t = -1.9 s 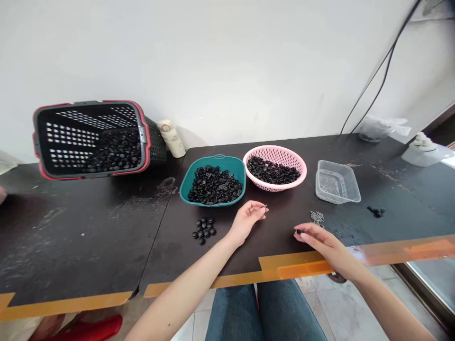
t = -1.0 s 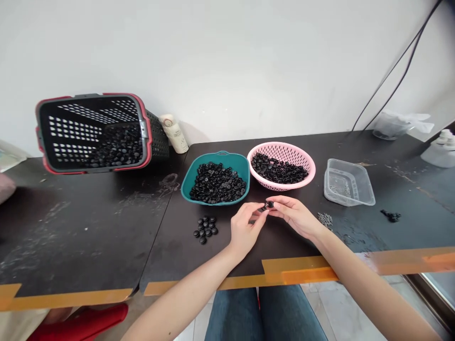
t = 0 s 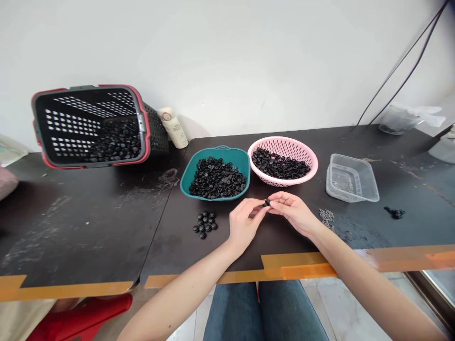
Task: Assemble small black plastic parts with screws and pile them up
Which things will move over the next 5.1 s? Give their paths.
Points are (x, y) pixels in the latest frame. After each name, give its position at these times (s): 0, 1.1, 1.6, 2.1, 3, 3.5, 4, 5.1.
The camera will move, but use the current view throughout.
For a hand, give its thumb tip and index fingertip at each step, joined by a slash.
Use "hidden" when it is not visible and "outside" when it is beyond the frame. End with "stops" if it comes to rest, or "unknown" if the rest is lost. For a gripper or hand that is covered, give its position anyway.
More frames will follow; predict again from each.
black plastic cap with screw: (265, 204) (266, 208) (268, 209) (267, 209) (268, 212) (266, 210) hidden (186, 229)
small black plastic part: (268, 202) (268, 207) (269, 208) (269, 208) (268, 212) (267, 210) hidden (186, 229)
left hand: (267, 211)/(266, 204) (268, 212)/(268, 205) (269, 213)/(271, 205) (269, 213)/(271, 204) (269, 215)/(271, 208) (269, 213)/(272, 204) (212, 236)/(216, 228) (270, 207)/(268, 198)
right hand: (273, 204)/(269, 198) (273, 208)/(274, 208) (275, 209)/(276, 209) (273, 209)/(275, 208) (273, 213)/(285, 209) (271, 211)/(277, 206) (270, 211)/(271, 206) (321, 220)/(322, 220)

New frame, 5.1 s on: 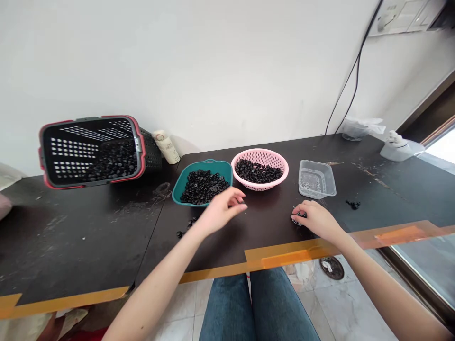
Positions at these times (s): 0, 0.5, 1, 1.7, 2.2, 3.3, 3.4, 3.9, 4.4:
small black plastic part: hidden hidden hidden hidden hidden hidden (252, 174) (259, 202) (273, 195)
left hand: (245, 205)/(244, 199) (248, 207)/(247, 205) (243, 206)/(242, 203) (246, 208)/(244, 204) (247, 209)/(245, 204) (241, 203)/(243, 202) (242, 205)/(244, 204) (242, 206)/(243, 207) (246, 209)/(247, 210)
right hand: (293, 216)/(295, 216) (267, 202)/(268, 205) (246, 202)/(243, 200) (249, 205)/(249, 203) (249, 205)/(252, 206) (253, 179)/(255, 180) (251, 178)/(253, 178) (257, 205)/(257, 204) (272, 197)/(275, 193)

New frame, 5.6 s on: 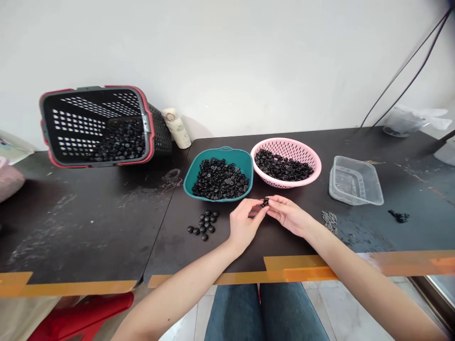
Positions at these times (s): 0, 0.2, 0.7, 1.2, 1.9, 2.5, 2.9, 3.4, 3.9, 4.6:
black plastic cap: (264, 204) (264, 203) (263, 202) (263, 204) (266, 214) stops
small black plastic part: (267, 201) (266, 201) (265, 200) (264, 203) (267, 214) stops
left hand: (267, 211)/(264, 204) (265, 210)/(264, 203) (265, 208)/(262, 202) (266, 211)/(261, 209) (275, 220)/(267, 214) (273, 217)/(269, 209) stops
right hand: (270, 202)/(268, 198) (271, 201)/(266, 198) (271, 201)/(269, 199) (269, 205)/(264, 202) (271, 211)/(269, 216) (272, 208)/(268, 211) (272, 210)/(267, 218) (271, 208)/(266, 215) (271, 208)/(267, 216) (270, 209)/(272, 220)

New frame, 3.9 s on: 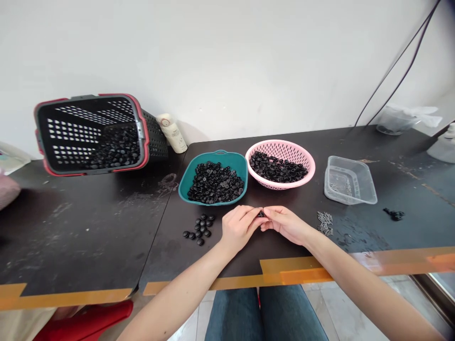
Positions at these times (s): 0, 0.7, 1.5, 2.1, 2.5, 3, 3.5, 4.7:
black plastic cap: hidden hidden hidden hidden hidden (244, 188) (266, 221) (265, 223)
left hand: (264, 219)/(262, 211) (265, 220)/(264, 210) (266, 221)/(265, 211) (208, 234)/(211, 223) (221, 187)/(223, 185) (246, 189)/(238, 186) (273, 226)/(267, 221) (273, 229)/(268, 222)
right hand: (265, 211)/(261, 220) (264, 212)/(266, 223) (263, 215)/(262, 219) (318, 205)/(307, 196) (332, 230)/(328, 225) (325, 228)/(321, 228) (321, 222)/(321, 224) (299, 219)/(299, 215)

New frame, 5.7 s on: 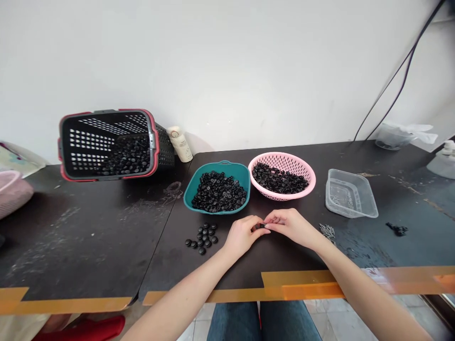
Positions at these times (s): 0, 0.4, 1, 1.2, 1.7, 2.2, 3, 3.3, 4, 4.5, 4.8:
black plastic cap: (262, 225) (262, 225) (265, 221) (264, 221) (264, 219) (263, 219) (261, 217) stops
small metal screw: (264, 224) (265, 224) (268, 222) (268, 221) (267, 218) (266, 218) (264, 215) hidden hidden hidden hidden
small black plastic part: hidden hidden hidden hidden hidden (284, 182) (265, 213) stops
left hand: (269, 232)/(265, 227) (269, 229)/(266, 227) (266, 226)/(265, 221) (266, 227)/(265, 220) (265, 224)/(265, 219) (264, 224)/(264, 219) (261, 224)/(262, 216) stops
right hand: (267, 226)/(265, 226) (268, 225)/(267, 228) (271, 224)/(273, 225) (270, 223)/(272, 224) (288, 186)/(287, 186) (283, 184)/(284, 183) (269, 213)/(266, 209) (268, 213)/(267, 211) (267, 212)/(267, 211) stops

